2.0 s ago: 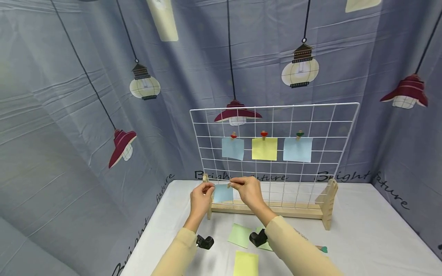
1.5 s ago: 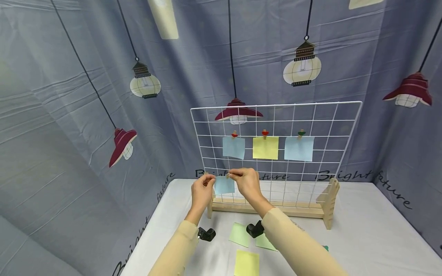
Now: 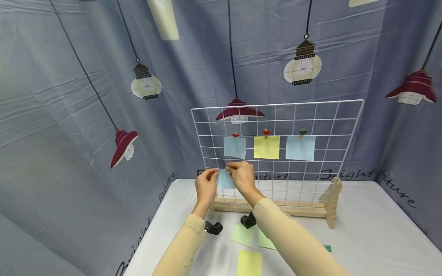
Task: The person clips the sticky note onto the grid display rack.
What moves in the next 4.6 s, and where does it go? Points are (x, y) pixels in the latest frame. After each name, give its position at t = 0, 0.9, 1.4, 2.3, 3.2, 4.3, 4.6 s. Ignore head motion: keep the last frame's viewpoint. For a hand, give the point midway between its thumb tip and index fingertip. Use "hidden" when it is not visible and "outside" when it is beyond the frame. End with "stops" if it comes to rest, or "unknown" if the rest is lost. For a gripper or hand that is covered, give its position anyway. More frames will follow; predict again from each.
left hand: (224, 171) (223, 171) (223, 172) (230, 176) (241, 192) (250, 210) (247, 210)
right hand: (231, 166) (229, 164) (230, 164) (236, 175) (250, 194) (289, 212) (303, 212)

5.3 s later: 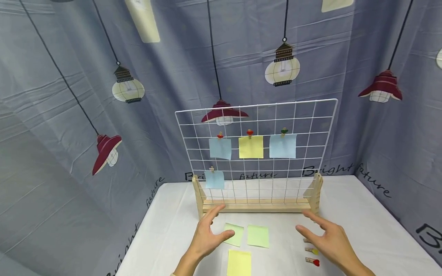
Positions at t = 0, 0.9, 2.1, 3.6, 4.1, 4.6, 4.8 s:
yellow sticky note: (239, 264) (239, 264) (240, 265) (237, 252) (238, 250) (240, 246) (241, 243)
left hand: (235, 218) (240, 239) (241, 255) (237, 238) (237, 236) (237, 233) (237, 231)
right hand: (306, 218) (313, 226) (317, 232) (316, 242) (316, 250) (316, 255) (318, 258)

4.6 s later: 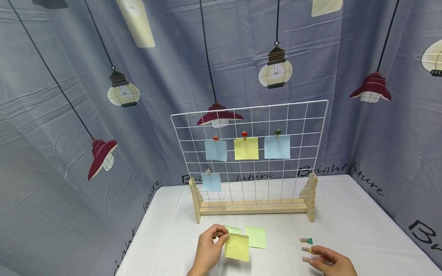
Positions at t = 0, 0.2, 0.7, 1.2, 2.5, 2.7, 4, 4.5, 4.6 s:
yellow sticky note: (237, 247) (238, 243) (239, 242) (239, 242) (239, 239) (238, 239) (238, 229) (236, 221) (237, 218)
wooden clip with red heart: (308, 260) (308, 260) (309, 259) (309, 259) (306, 254) (307, 250) (277, 218) (266, 210) (263, 208)
left hand: (234, 234) (234, 232) (236, 230) (236, 231) (234, 228) (234, 228) (234, 221) (232, 210) (232, 208)
right hand: (313, 254) (314, 257) (317, 262) (317, 261) (312, 254) (311, 250) (281, 218) (271, 209) (268, 207)

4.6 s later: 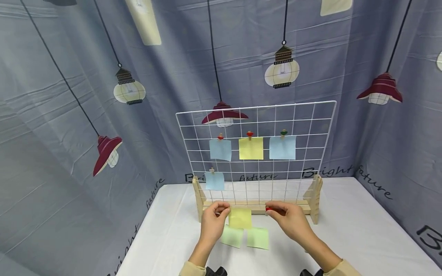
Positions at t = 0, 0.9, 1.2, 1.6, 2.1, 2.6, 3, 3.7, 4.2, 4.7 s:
yellow sticky note: (240, 219) (240, 203) (240, 199) (238, 193) (239, 190) (239, 184) stops
wooden clip with red heart: (267, 209) (255, 196) (249, 190) (246, 184) (242, 178) (242, 173) (242, 172) (240, 171) stops
left hand: (236, 208) (237, 193) (236, 188) (234, 183) (236, 180) (236, 176) stops
right hand: (272, 208) (260, 195) (255, 189) (252, 183) (249, 177) (247, 171) stops

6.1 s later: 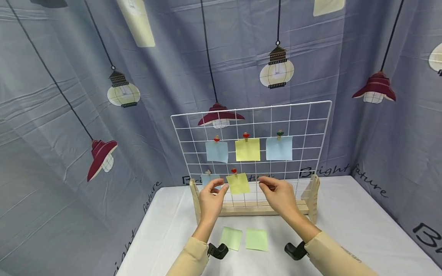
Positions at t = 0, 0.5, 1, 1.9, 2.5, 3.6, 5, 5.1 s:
left hand: (231, 183) (236, 188) (241, 196) (239, 210) (236, 214) (232, 224) (235, 233) (236, 234)
right hand: (264, 182) (270, 189) (274, 196) (298, 212) (307, 220) (308, 231) (312, 238) (312, 238)

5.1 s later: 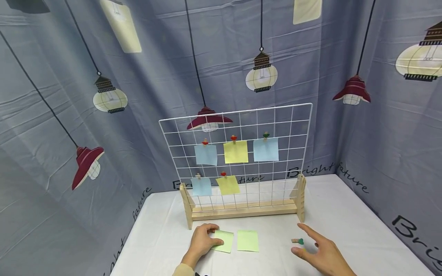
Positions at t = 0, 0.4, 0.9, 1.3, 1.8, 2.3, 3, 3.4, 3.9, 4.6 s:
light green sticky note: (223, 242) (223, 242) (222, 241) (221, 241) (219, 240) (225, 240) (226, 241) (227, 241) (227, 241) (230, 235)
left hand: (227, 236) (226, 239) (226, 235) (224, 234) (222, 233) (227, 232) (227, 233) (228, 233) (228, 233) (231, 227)
right hand: (300, 235) (300, 235) (303, 236) (302, 239) (299, 242) (303, 246) (304, 249) (303, 250) (304, 253) (303, 249)

